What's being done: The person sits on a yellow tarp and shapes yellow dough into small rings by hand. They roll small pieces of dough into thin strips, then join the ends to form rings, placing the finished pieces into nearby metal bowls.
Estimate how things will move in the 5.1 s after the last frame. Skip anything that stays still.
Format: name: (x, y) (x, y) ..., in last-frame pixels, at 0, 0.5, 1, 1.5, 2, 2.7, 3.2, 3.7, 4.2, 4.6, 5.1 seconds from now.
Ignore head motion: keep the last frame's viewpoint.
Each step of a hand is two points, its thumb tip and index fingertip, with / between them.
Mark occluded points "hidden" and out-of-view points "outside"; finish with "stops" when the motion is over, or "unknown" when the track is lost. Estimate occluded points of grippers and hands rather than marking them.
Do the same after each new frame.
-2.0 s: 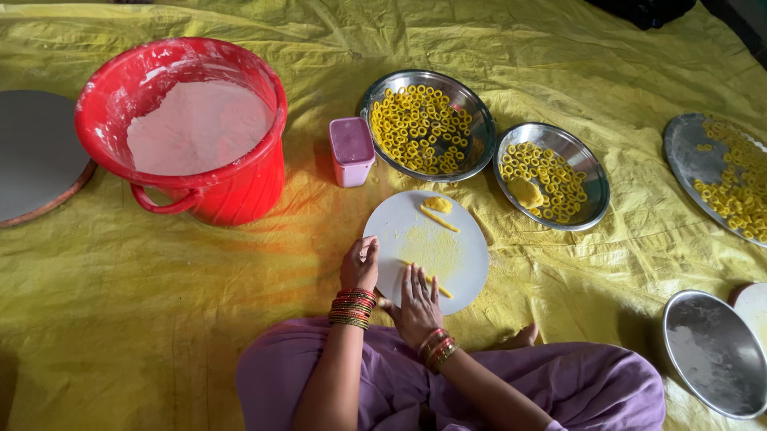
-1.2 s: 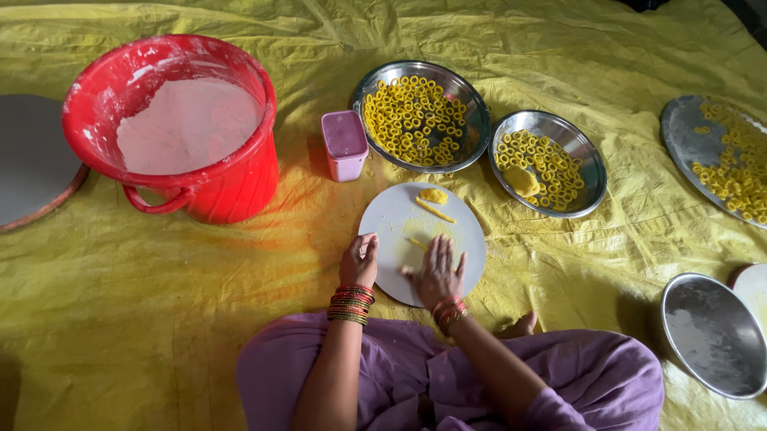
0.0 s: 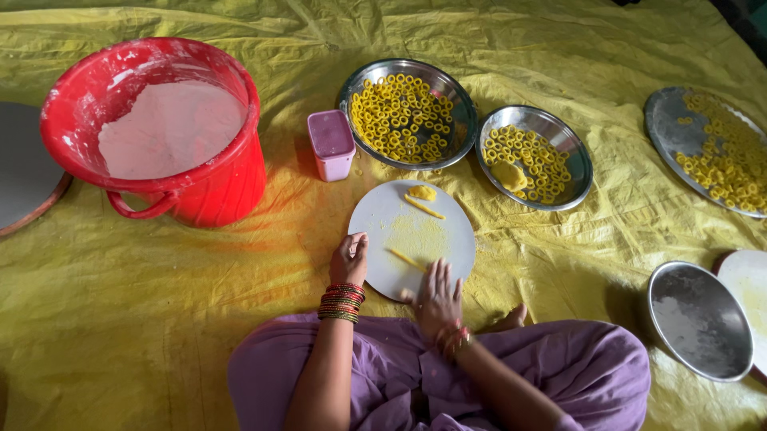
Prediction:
yellow dough strip: (412, 262) (408, 267) (430, 244) (427, 244) (418, 268) (398, 272) (406, 282) (403, 274) (408, 267) (413, 271) (419, 276)
left hand: (364, 236)/(363, 234) (363, 237)/(362, 235) (365, 237)/(364, 234) (367, 236)/(365, 235) (367, 236)/(365, 234) (366, 242)/(363, 235) (383, 264)/(385, 266) (388, 266)/(387, 258) (404, 263)/(395, 243) (409, 263)/(402, 239) (409, 266)/(423, 244)
right hand: (404, 291)/(434, 261) (403, 307)/(425, 269) (438, 231)/(467, 211) (414, 259)/(449, 233) (373, 296)/(406, 257) (384, 298)/(400, 260) (418, 281)/(420, 268) (407, 282)/(407, 273) (409, 277)/(405, 270) (415, 273)/(410, 275) (421, 269)/(414, 272)

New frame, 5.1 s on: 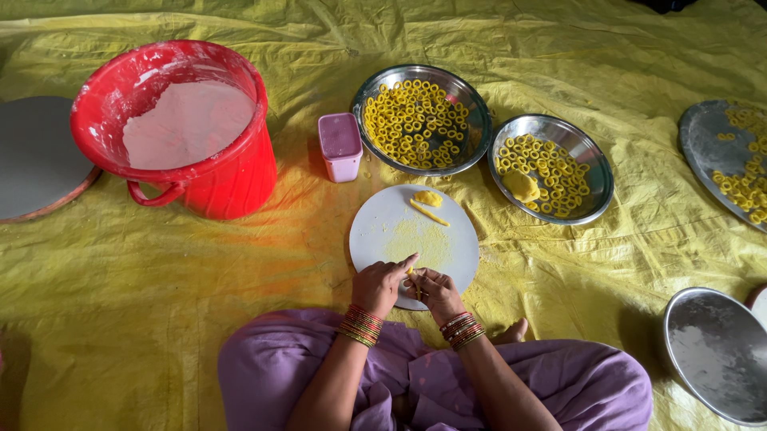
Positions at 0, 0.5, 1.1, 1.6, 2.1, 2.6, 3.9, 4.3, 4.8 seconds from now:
yellow dough strip: (413, 281) (417, 270) (410, 271) (416, 274) (422, 276) (427, 279) (412, 264) (419, 262) (421, 271)
yellow dough ring: hidden (386, 257) (390, 260) (408, 267) (410, 269) hidden hidden hidden hidden
left hand: (402, 270)/(416, 249) (387, 262)/(378, 241) (391, 262)/(385, 247) (391, 257)/(398, 245) (398, 260)/(395, 243) (414, 275)/(417, 269) (405, 261)/(404, 249) (417, 264)/(415, 244) (413, 271)/(427, 248)
right hand: (417, 274)/(411, 277) (420, 271)/(415, 266) (417, 271)/(418, 266) (419, 265)/(410, 262) (424, 268)/(418, 268) (510, 213)/(508, 199) (423, 273)/(420, 268) (424, 271)/(426, 252) (426, 277)/(427, 247)

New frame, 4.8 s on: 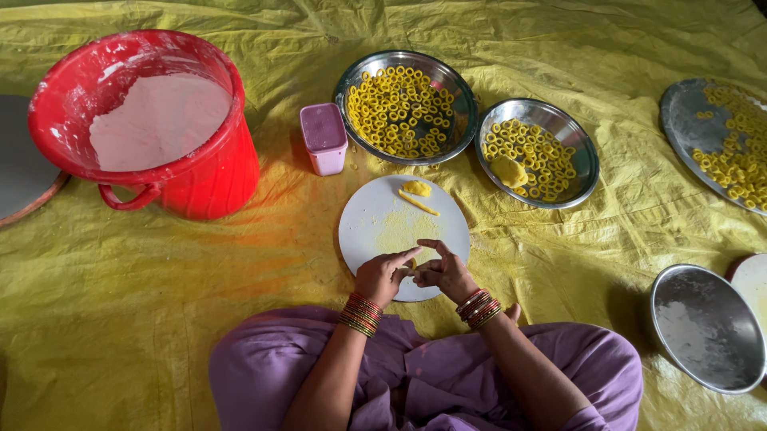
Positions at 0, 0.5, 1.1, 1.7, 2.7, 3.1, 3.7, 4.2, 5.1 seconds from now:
yellow dough ring: hidden hidden hidden hidden hidden hidden hidden (394, 253) (396, 294)
left hand: (405, 268)/(419, 244) (404, 267)/(404, 238) (408, 263)/(409, 253) (412, 274)/(414, 264) (393, 255)/(398, 250) (395, 259)/(398, 252) (403, 255)/(399, 252) (398, 256)/(391, 240) (392, 256)/(397, 246)
right hand: (419, 273)/(418, 243) (425, 270)/(421, 247) (421, 266)/(416, 259) (422, 265)/(415, 253) (405, 268)/(413, 258) (410, 263)/(414, 258) (403, 267)/(410, 261) (417, 258)/(417, 249) (425, 250)/(412, 254)

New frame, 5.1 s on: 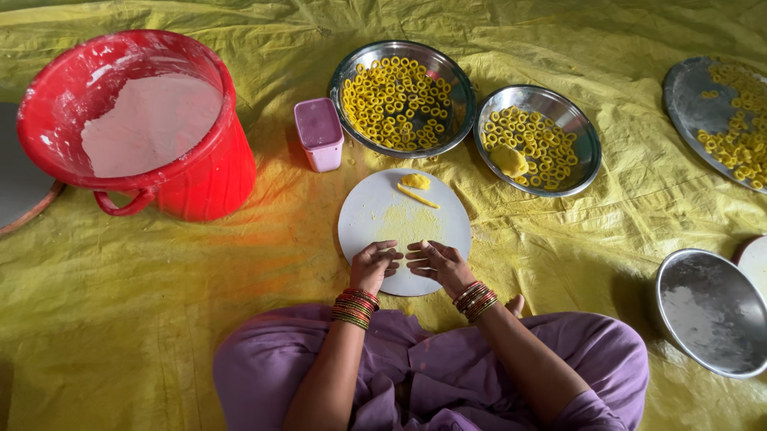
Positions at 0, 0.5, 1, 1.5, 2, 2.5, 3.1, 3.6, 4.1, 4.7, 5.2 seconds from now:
yellow dough strip: (417, 196) (417, 196) (417, 196) (417, 196) (417, 196) (417, 196) (417, 198) (435, 226) (418, 249) (419, 259) (402, 252)
yellow dough ring: (398, 291) (400, 315) (402, 298) (405, 280) (408, 263) hidden hidden hidden hidden hidden hidden
left hand: (392, 253)/(397, 243) (401, 259)/(393, 263) (393, 255)/(390, 261) (392, 254)/(396, 259) (393, 255)/(396, 257) (397, 256)/(399, 256) (391, 259)/(390, 253) (416, 267)/(419, 252) (416, 266)/(416, 266) (398, 259)/(398, 250) (397, 246)/(399, 245)
right hand: (425, 245)/(412, 249) (405, 294)/(405, 289) (396, 313)/(392, 308) (395, 297)/(398, 292) (417, 262)/(409, 259) (478, 193)/(479, 189) (425, 206)/(434, 195) (448, 225)/(445, 221) (438, 246)/(434, 242) (440, 255)/(438, 249) (404, 253)/(401, 240)

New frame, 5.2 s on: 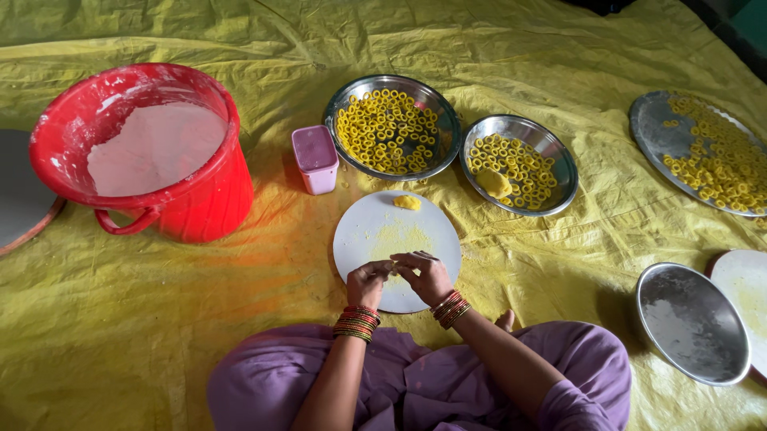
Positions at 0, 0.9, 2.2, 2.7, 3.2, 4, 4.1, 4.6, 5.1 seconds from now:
yellow dough strip: (395, 268) (420, 281) (400, 276) (400, 276) (401, 279) (397, 267) (397, 267) (397, 267) hidden
left hand: (389, 265)/(390, 264) (407, 275)/(411, 270) (384, 265)/(381, 256) (374, 263)/(369, 246) (363, 257)/(354, 249) (361, 262)/(360, 261) (360, 260)/(360, 258) (341, 252)/(352, 251) (341, 254)/(352, 251)
right hand: (397, 270)/(393, 258) (427, 220)/(414, 199) (420, 211)/(404, 200) (431, 225)/(423, 206) (420, 279)/(420, 271) (386, 213)/(412, 180) (384, 218)/(412, 184) (401, 248)/(416, 213) (398, 223)/(438, 198)

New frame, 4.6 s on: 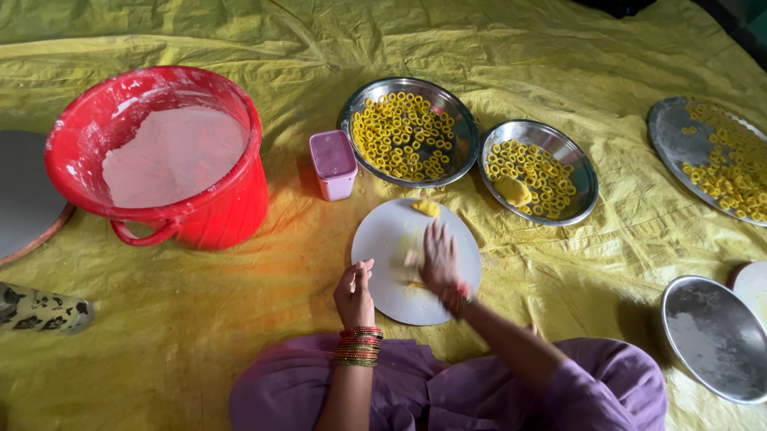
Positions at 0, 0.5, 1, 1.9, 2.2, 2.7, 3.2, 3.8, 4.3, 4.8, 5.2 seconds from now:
yellow dough strip: (422, 285) hidden hidden (412, 275) (421, 261) (418, 277) (416, 279) (409, 283) (434, 275) (425, 274) (417, 293)
right hand: (415, 257)/(431, 222) (415, 233)/(455, 208) (415, 250)/(451, 222) (396, 306)/(422, 265) (405, 277)/(436, 239) (411, 329)/(428, 281) (415, 332)/(426, 284) (402, 325)/(429, 280) (386, 258)/(423, 226) (382, 259)/(413, 229) (373, 306)/(389, 263)

